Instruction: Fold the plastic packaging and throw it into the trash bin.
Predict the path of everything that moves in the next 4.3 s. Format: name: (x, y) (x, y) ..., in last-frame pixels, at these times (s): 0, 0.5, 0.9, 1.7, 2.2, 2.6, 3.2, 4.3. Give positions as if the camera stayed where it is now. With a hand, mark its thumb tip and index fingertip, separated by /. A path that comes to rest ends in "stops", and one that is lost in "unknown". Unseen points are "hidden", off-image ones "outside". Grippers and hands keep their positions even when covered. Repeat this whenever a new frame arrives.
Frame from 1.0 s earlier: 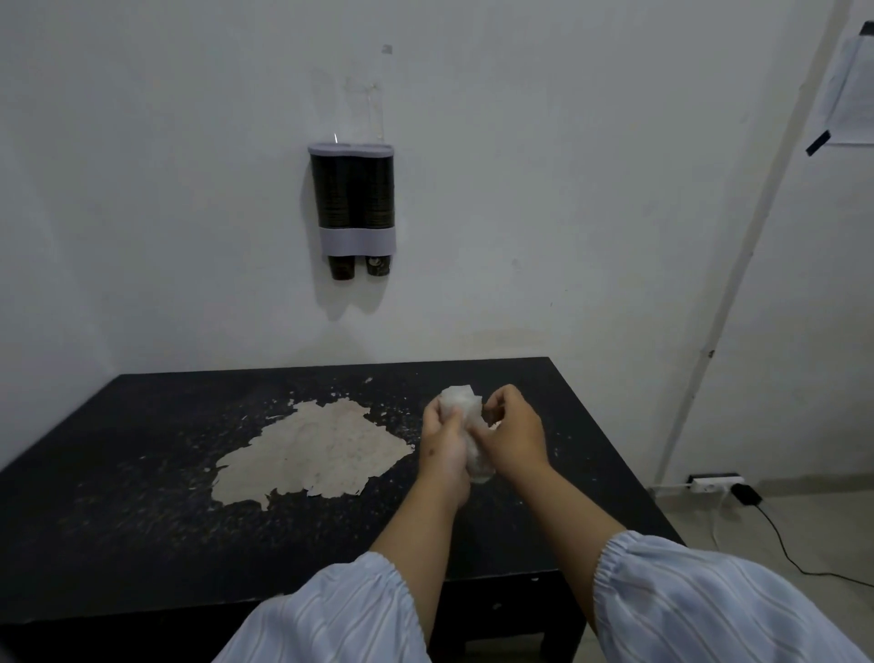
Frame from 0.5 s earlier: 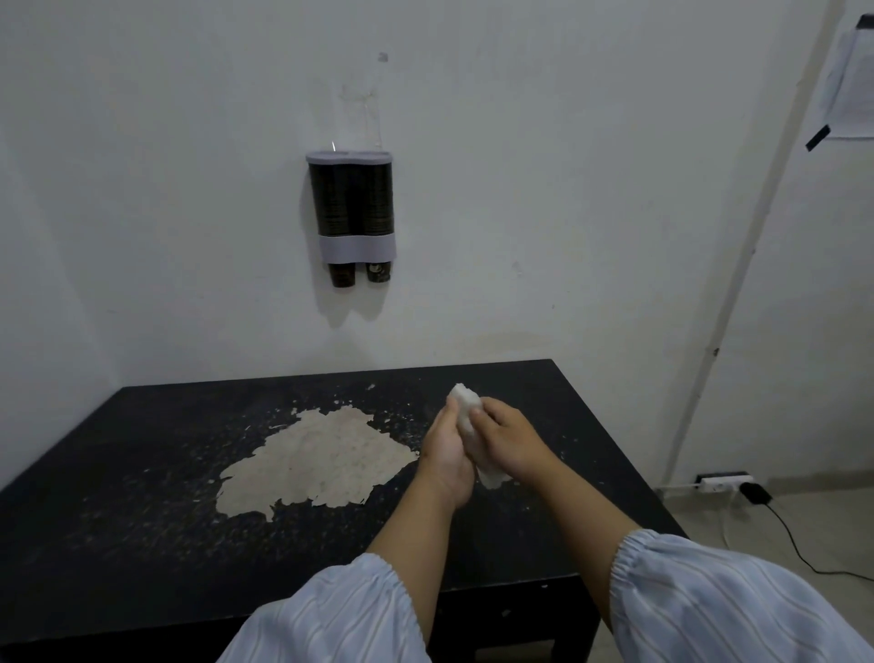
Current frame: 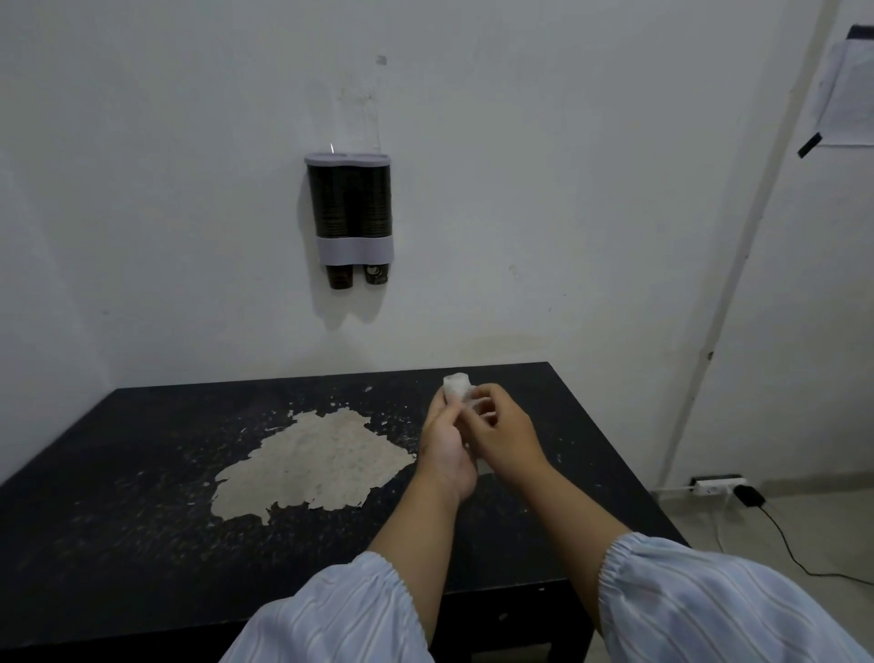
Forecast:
translucent white plastic packaging: (464, 407) (470, 430) (471, 414) (478, 408) (485, 431) (503, 437) (578, 507) outside
left hand: (458, 394)/(463, 377) (466, 400)/(472, 404) (467, 399)/(465, 392) (476, 396)/(473, 386) (479, 405)/(479, 400) (503, 415)/(497, 408) (563, 473)/(561, 476) outside
right hand: (458, 402)/(462, 394) (472, 411)/(460, 414) (471, 410)/(472, 416) (484, 402)/(490, 406) (489, 411)/(489, 409) (510, 420)/(509, 416) (582, 516)/(588, 496) outside

